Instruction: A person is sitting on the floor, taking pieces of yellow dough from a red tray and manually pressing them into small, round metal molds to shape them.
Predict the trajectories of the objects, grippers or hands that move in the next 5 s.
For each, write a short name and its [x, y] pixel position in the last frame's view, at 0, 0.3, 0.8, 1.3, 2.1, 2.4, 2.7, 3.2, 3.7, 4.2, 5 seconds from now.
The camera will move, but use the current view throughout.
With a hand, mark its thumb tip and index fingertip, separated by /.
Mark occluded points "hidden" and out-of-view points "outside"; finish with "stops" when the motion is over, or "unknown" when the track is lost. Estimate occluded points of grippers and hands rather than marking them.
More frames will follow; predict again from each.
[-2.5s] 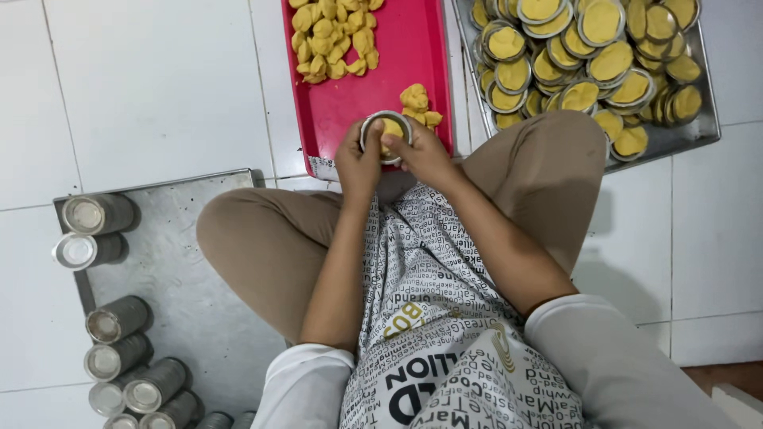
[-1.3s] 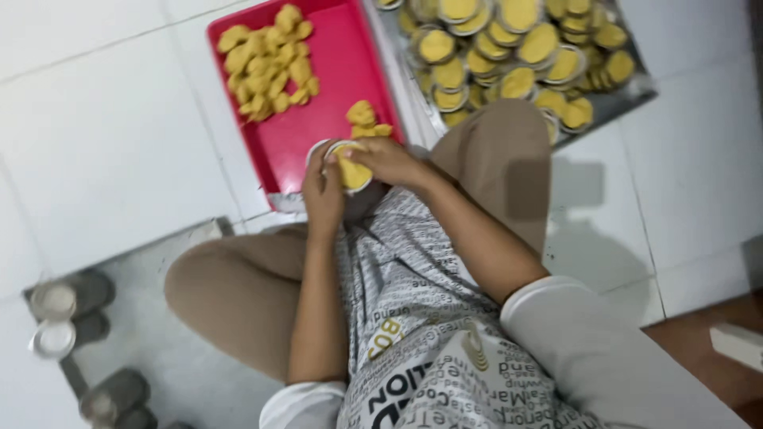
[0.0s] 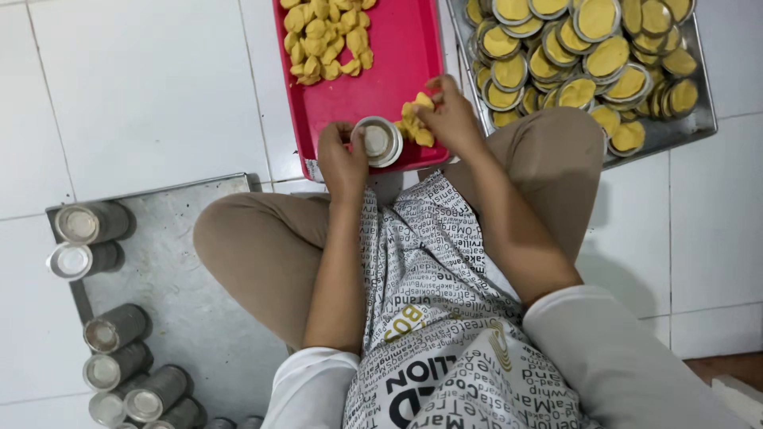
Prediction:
small round metal mold: [376, 141] [379, 136] [384, 134] [390, 134] [395, 140] [402, 138] [402, 136] [418, 154] [590, 5] outside outside
piece of yellow dough: [416, 110] [398, 120] [431, 106] [390, 133] [394, 137] [401, 138] [402, 135] [417, 154] [590, 5] outside outside
piece of yellow dough: hidden hidden hidden hidden hidden hidden hidden hidden [534, 53] [479, 78] [379, 124]
left hand: [360, 131]/[351, 128] [364, 128]/[359, 134] [365, 127]/[360, 113] [397, 128]/[385, 117] [374, 125]/[388, 123] [397, 128]/[394, 111] [406, 139]/[387, 110] [402, 140]/[410, 126] [377, 130]/[379, 115] [358, 139]/[355, 131] [380, 123]/[366, 121]
right hand: [413, 109]/[425, 87] [401, 128]/[401, 109] [450, 89]/[443, 96] [402, 130]/[399, 111] [384, 140]/[389, 153] [407, 124]/[401, 136] [416, 108]/[401, 130] [414, 140]/[413, 149] [552, 27]/[552, 22] [489, 50]/[478, 98] [388, 133]/[386, 112]

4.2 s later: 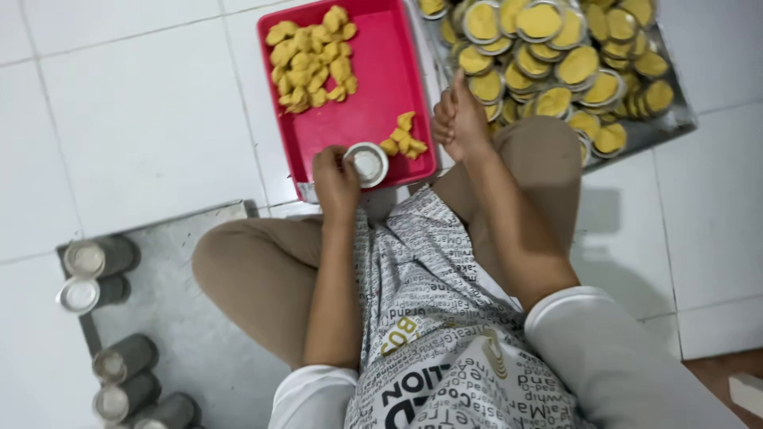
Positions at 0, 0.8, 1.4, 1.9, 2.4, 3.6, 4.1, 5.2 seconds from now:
small round metal mold: [365, 164] [367, 146] [382, 153] [394, 156] [542, 20] stops
small round metal mold: hidden hidden hidden [360, 154] [373, 160] [365, 156] [359, 141] [384, 147]
piece of yellow dough: [459, 93] [366, 144] [385, 153] [396, 158] [542, 20] stops
piece of yellow dough: hidden hidden hidden hidden [419, 141] [396, 126] [355, 144] [383, 147]
left hand: [346, 159]/[343, 152] [363, 143]/[351, 142] [369, 145]/[371, 132] [380, 146]/[382, 133] [363, 144]/[353, 123] [349, 150]/[345, 144] [359, 142]/[347, 142] [381, 148]/[370, 126]
right hand: [461, 68]/[455, 113] [374, 152]/[369, 133] [387, 132]/[381, 149] [398, 143]/[404, 153] [508, 42]/[505, 49] [393, 134]/[393, 107] [377, 144]/[379, 134] [387, 136]/[382, 136]

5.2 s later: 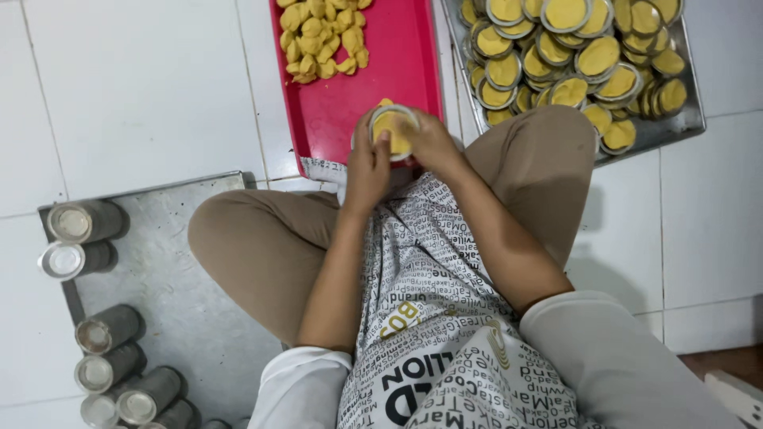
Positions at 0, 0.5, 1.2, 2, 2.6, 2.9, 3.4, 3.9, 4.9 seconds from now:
small round metal mold: [392, 131] [420, 119] hidden hidden hidden hidden hidden hidden hidden
small round metal mold: hidden [385, 143] [370, 140] [377, 136] [383, 126] [391, 134] [497, 29] [570, 1] [570, 1]
piece of yellow dough: [392, 131] [424, 118] hidden hidden hidden hidden hidden hidden hidden
piece of yellow dough: hidden hidden hidden [379, 137] [381, 126] [389, 134] [497, 29] [570, 1] [570, 1]
piece of yellow dough: hidden [385, 107] [385, 107] [385, 107] [385, 107] [385, 107] [385, 107] [385, 107] [404, 105]
piece of yellow dough: hidden hidden [398, 128] [398, 128] [398, 128] [398, 128] [398, 128] [398, 128] [416, 125]
left hand: [390, 133]/[380, 108] [379, 129]/[387, 112] [352, 130]/[343, 131] [360, 118]/[373, 131] [395, 133]/[365, 99] [400, 137]/[375, 100] [380, 128]/[379, 109] [351, 125]/[355, 111] [361, 133]/[353, 131]
right hand: [395, 120]/[390, 120] [427, 104]/[431, 119] [425, 76]/[433, 109] [373, 132]/[374, 127] [398, 113]/[386, 122] [400, 113]/[394, 127] [508, 27]/[512, 46] [409, 76]/[411, 62] [404, 110]/[411, 82]

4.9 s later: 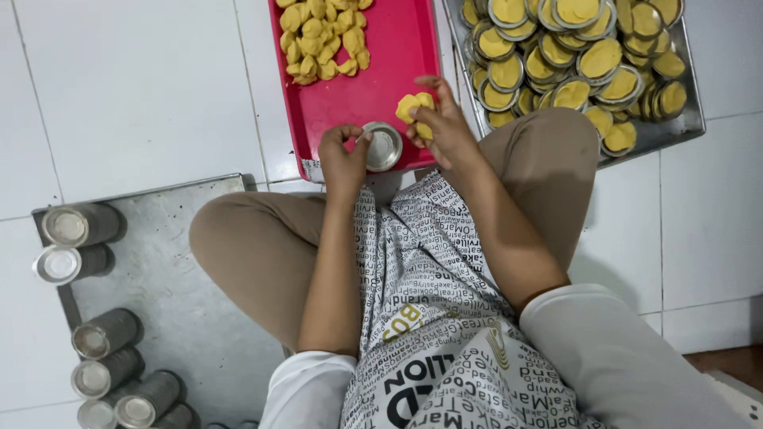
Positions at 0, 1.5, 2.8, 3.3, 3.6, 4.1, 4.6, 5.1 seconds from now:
small round metal mold: [379, 147] [358, 140] [375, 139] [395, 148] [399, 154] [450, 107] outside hidden
piece of yellow dough: [412, 108] [358, 144] [377, 139] [395, 148] [399, 156] [450, 105] outside hidden
piece of yellow dough: [423, 129] [414, 141] [448, 115] [416, 175] [443, 157] [481, 131] [472, 84] [387, 142]
left hand: [368, 136]/[360, 134] [359, 140]/[356, 139] [377, 140]/[364, 130] [396, 144]/[382, 126] [392, 139]/[396, 134] [371, 129]/[371, 128] [356, 137]/[349, 136] [376, 132]/[363, 130]
right hand: [412, 113]/[419, 86] [405, 126]/[397, 109] [444, 118]/[443, 98] [408, 127]/[391, 144] [399, 133]/[392, 149] [470, 93]/[461, 102] [464, 93]/[476, 69] [398, 141]/[396, 129]

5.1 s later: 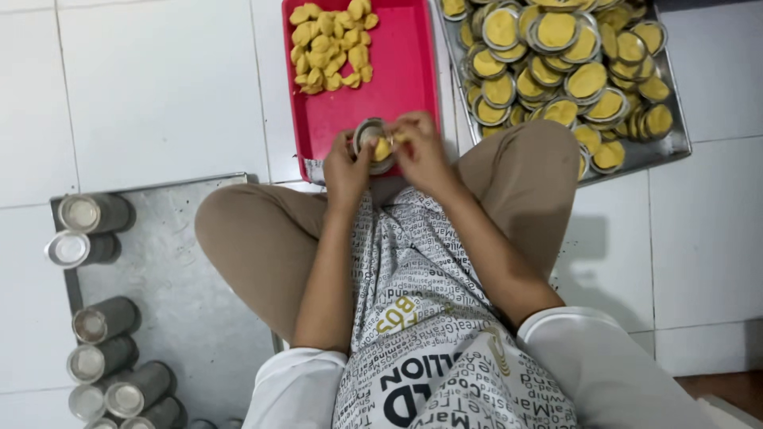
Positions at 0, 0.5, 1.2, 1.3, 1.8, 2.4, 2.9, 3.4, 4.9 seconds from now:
small round metal mold: [373, 142] [372, 132] [394, 149] [396, 149] [394, 146] [542, 9] [552, 25] outside hidden
piece of yellow dough: [383, 148] [374, 136] [396, 150] [396, 151] [393, 146] [542, 9] [552, 25] outside hidden
left hand: [373, 138]/[361, 136] [378, 131]/[373, 134] [386, 139]/[391, 126] [387, 140]/[392, 126] [408, 152]/[382, 108] [358, 126]/[363, 116] [349, 123]/[349, 114] [346, 121]/[347, 111] [342, 118]/[340, 109]
right hand: [393, 147]/[391, 136] [375, 152]/[377, 130] [406, 132]/[399, 144] [396, 132]/[393, 143] [410, 121]/[401, 139] [543, 20]/[538, 18] [505, 67]/[539, 24] [533, 8]/outside outside

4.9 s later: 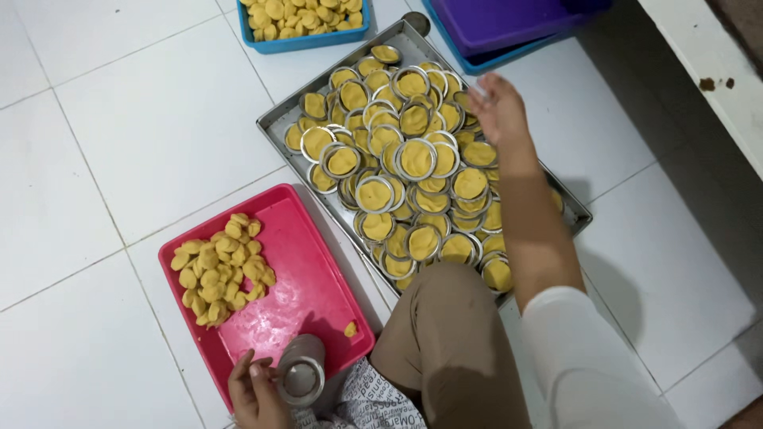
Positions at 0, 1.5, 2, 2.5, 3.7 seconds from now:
large metal tray of filled molds: [420, 173] [494, 208] [598, 266] [627, 258] [679, 295]
left hand: [252, 366]/[249, 352] [249, 378]/[246, 367] [248, 391]/[248, 379] [381, 392]/[374, 371] outside
right hand: [487, 74]/[487, 75] [615, 313]/[616, 324] [657, 409]/[648, 420] [584, 338]/[569, 323] [617, 348]/[636, 353]

